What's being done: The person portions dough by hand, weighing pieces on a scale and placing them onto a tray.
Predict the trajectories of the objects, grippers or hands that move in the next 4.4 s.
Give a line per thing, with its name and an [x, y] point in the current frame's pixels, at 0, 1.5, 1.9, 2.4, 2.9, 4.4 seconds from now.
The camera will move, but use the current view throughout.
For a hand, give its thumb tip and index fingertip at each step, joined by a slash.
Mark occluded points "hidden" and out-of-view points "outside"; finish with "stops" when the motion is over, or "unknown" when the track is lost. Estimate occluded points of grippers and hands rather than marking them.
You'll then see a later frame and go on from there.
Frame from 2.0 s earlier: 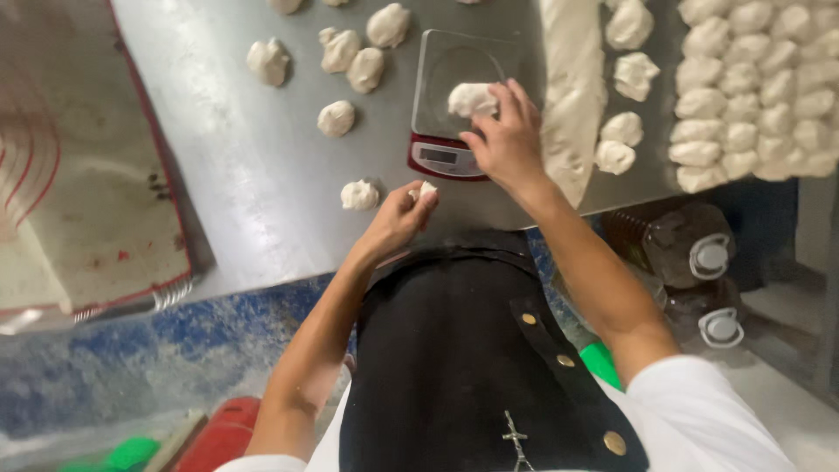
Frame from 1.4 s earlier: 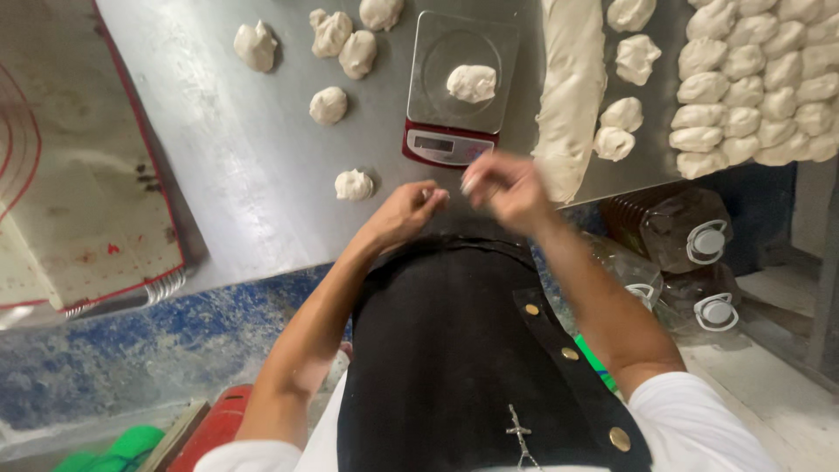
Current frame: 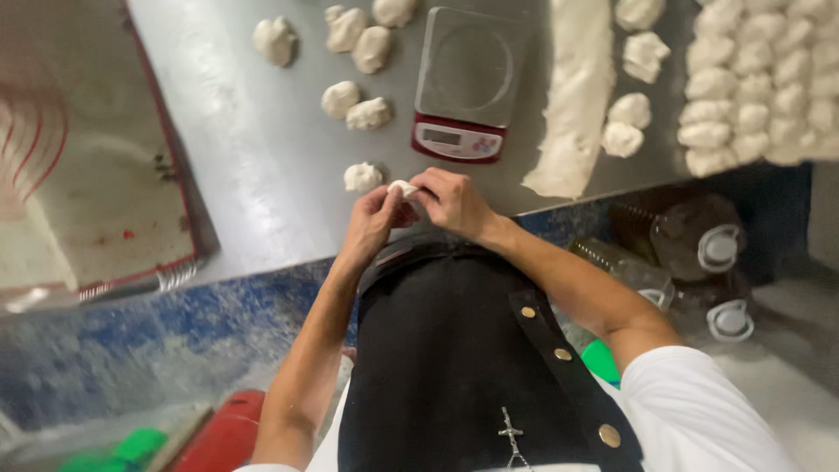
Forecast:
dough ball: [621, 139] [704, 157] [762, 99] outside outside hidden
dough ball: hidden outside outside [663, 98] [674, 88] outside
dough ball: hidden [670, 11] [670, 11] [670, 11] [670, 11] outside
dough ball: [638, 9] [638, 9] [638, 9] [638, 9] [638, 9] [677, 40]
small dough scrap: [402, 190] [610, 41] hidden hidden hidden hidden
left hand: [398, 191]/[413, 196] [623, 41]/[624, 25] outside [631, 88]/[650, 114] [643, 103]/[646, 124] [667, 59]/[665, 45]
right hand: [413, 195]/[412, 185] [707, 143]/[686, 135] [767, 62]/[730, 95] outside outside outside

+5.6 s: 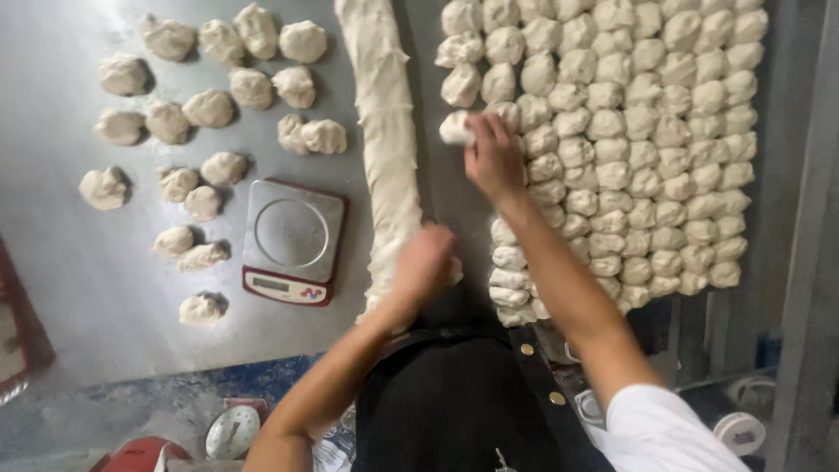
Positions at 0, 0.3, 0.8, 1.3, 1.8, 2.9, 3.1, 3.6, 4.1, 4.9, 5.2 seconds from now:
dough ball: [451, 270] [460, 226] [476, 146] [476, 146] [476, 146] [476, 146] [476, 146] [476, 146] hidden hidden hidden
dough ball: [324, 136] [324, 136] [324, 136] [336, 157] [483, 260] [484, 171] [484, 171] [484, 171] hidden hidden hidden
dough ball: [292, 134] [292, 134] [292, 134] [308, 142] [320, 156] [499, 200] hidden hidden hidden hidden hidden
dough ball: [303, 41] [303, 41] [303, 41] [303, 41] [303, 41] [303, 41] [303, 41] [336, 84] [469, 291] [493, 221] [493, 221]
dough ball: [294, 87] [294, 87] [294, 87] [294, 87] [294, 87] [294, 87] [307, 81] [302, 81] [319, 144] [448, 303] [499, 265]
left hand: [445, 248]/[446, 234] [458, 263]/[467, 238] [431, 150]/[421, 124] [295, 133]/[293, 129] [308, 139]/[321, 135] [346, 104]/[317, 90] [337, 94]/[299, 76] [329, 97]/[296, 76] [297, 115]/[316, 131] [456, 313]/[454, 265] outside
right hand: [472, 144]/[469, 118] [495, 153]/[506, 123] [467, 196]/[466, 184] [331, 155]/[338, 150] [463, 257]/[456, 237] [484, 196]/[502, 169] [405, 119]/[403, 101] [348, 84]/[357, 81] [463, 266]/[472, 259] [441, 291]/[446, 276] [498, 250]/[509, 247]

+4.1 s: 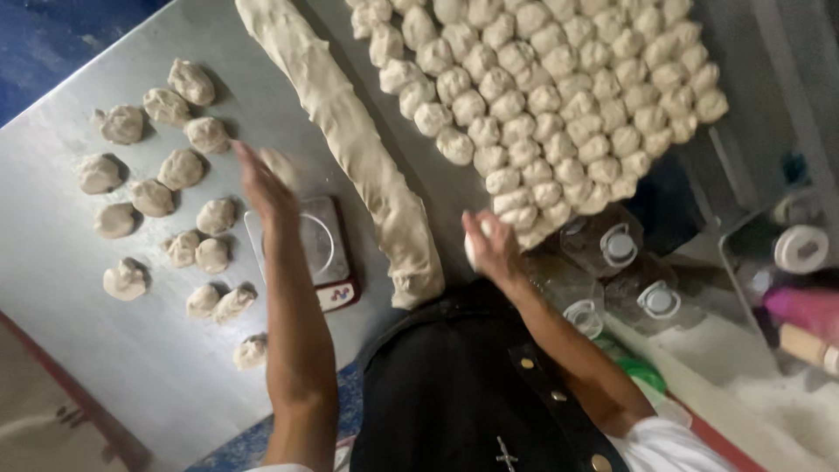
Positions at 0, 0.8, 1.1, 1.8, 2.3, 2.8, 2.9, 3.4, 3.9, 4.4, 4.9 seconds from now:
oblong dough piece: [233, 304] [233, 304] [233, 304] [228, 346] [365, 342] [492, 225] [493, 228] [484, 265] stops
dough ball: [252, 351] [252, 351] [252, 351] [252, 351] [246, 344] [315, 271] [301, 265] [296, 264] [296, 264] [299, 280] [298, 303]
dough ball: [477, 244] [470, 169] [470, 169] hidden hidden hidden hidden hidden hidden hidden hidden
dough ball: [278, 168] [467, 277] [491, 223] hidden hidden hidden hidden hidden hidden hidden hidden
left hand: [248, 152]/[273, 160] [470, 266]/[449, 223] outside/[556, 429] [205, 414]/[205, 403] [248, 348]/[246, 340] [293, 290]/[305, 272] [319, 291]/[304, 262] [159, 327]/[123, 318] [234, 307]/[227, 296] [317, 275]/[309, 260] [297, 269]/[302, 249]
right hand: [461, 224]/[467, 213] [447, 251]/[446, 237] [486, 194]/[496, 186] [227, 359]/[217, 341] [360, 335]/[358, 322] [482, 221]/[521, 191] [484, 222]/[518, 189] [495, 207]/[509, 189] [327, 266]/[321, 257] [322, 272]/[323, 273] [413, 301]/[419, 281]

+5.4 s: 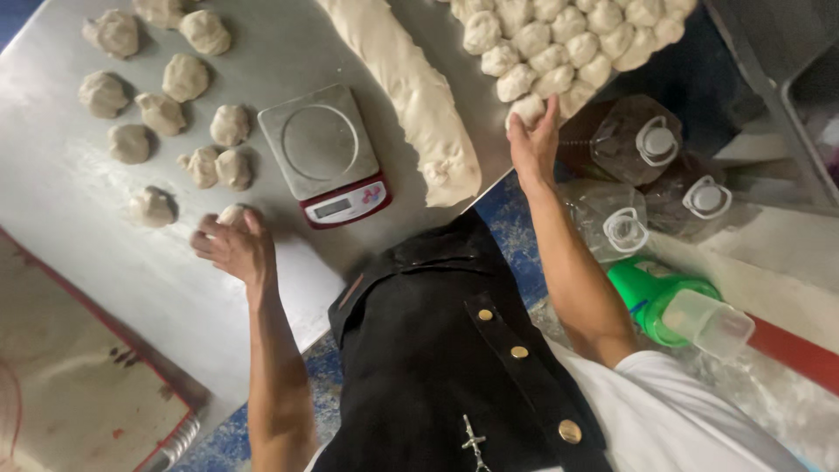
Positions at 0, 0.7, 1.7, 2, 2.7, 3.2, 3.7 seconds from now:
dough ball: [527, 111] [496, 118] [496, 118] hidden hidden hidden hidden
dough ball: [233, 216] [466, 150] [526, 146] hidden hidden hidden hidden
dough ball: [233, 168] [233, 168] [400, 112] outside outside stops
dough ball: [202, 165] [202, 165] [202, 165] [202, 165] [185, 164] [305, 44] outside
left hand: [254, 213]/[220, 210] [328, 189]/[296, 156] [385, 176]/[357, 116] [194, 163]/[155, 164] [179, 144]/[174, 150] [255, 3]/outside [236, 134]/[223, 122]
right hand: [516, 111]/[537, 95] [468, 130]/[467, 133] [392, 97]/[384, 92] outside outside outside/[278, 12] outside

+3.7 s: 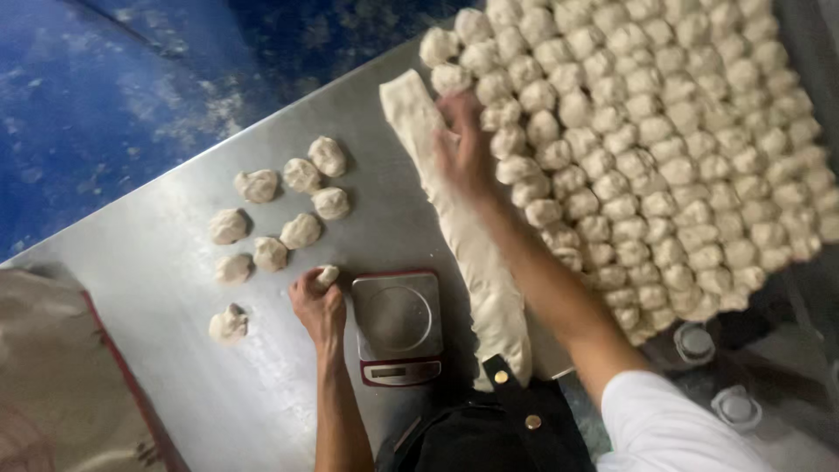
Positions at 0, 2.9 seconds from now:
dough ball: [325, 277] [674, 354]
left hand: [331, 283]/[321, 268] outside
right hand: [439, 133]/[442, 109] outside

